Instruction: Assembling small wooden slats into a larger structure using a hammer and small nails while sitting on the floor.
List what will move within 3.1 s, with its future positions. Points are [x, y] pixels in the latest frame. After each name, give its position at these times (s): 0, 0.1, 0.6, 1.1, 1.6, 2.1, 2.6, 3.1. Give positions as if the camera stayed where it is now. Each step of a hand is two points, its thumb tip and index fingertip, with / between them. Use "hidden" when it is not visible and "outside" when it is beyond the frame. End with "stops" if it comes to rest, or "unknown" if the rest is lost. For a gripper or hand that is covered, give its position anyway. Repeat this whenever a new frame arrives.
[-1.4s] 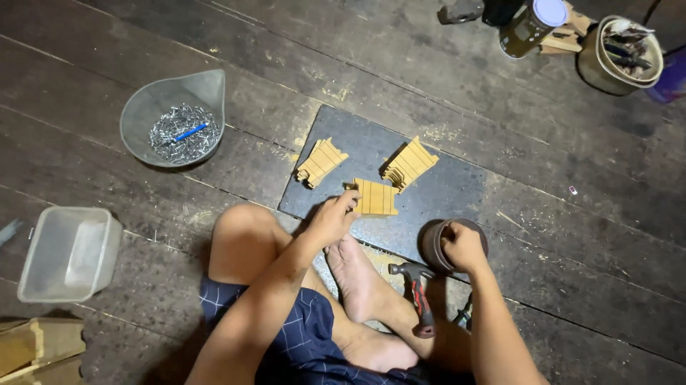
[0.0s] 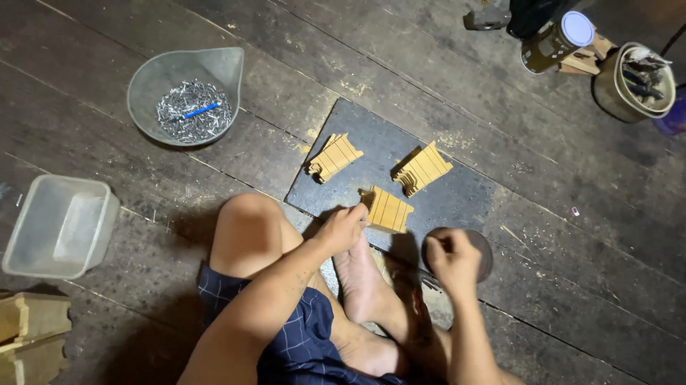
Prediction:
red and black claw hammer: [417, 299] [417, 299] [417, 299] [418, 292] [420, 253] [415, 252] [414, 252] [404, 263]
right hand: [429, 238]/[436, 236] [403, 230]/[410, 228] [379, 222]/[388, 225] [404, 298]/[417, 308] [403, 267]/[408, 255] [395, 262]/[413, 244] [396, 264]/[410, 246] [394, 286]/[400, 264]

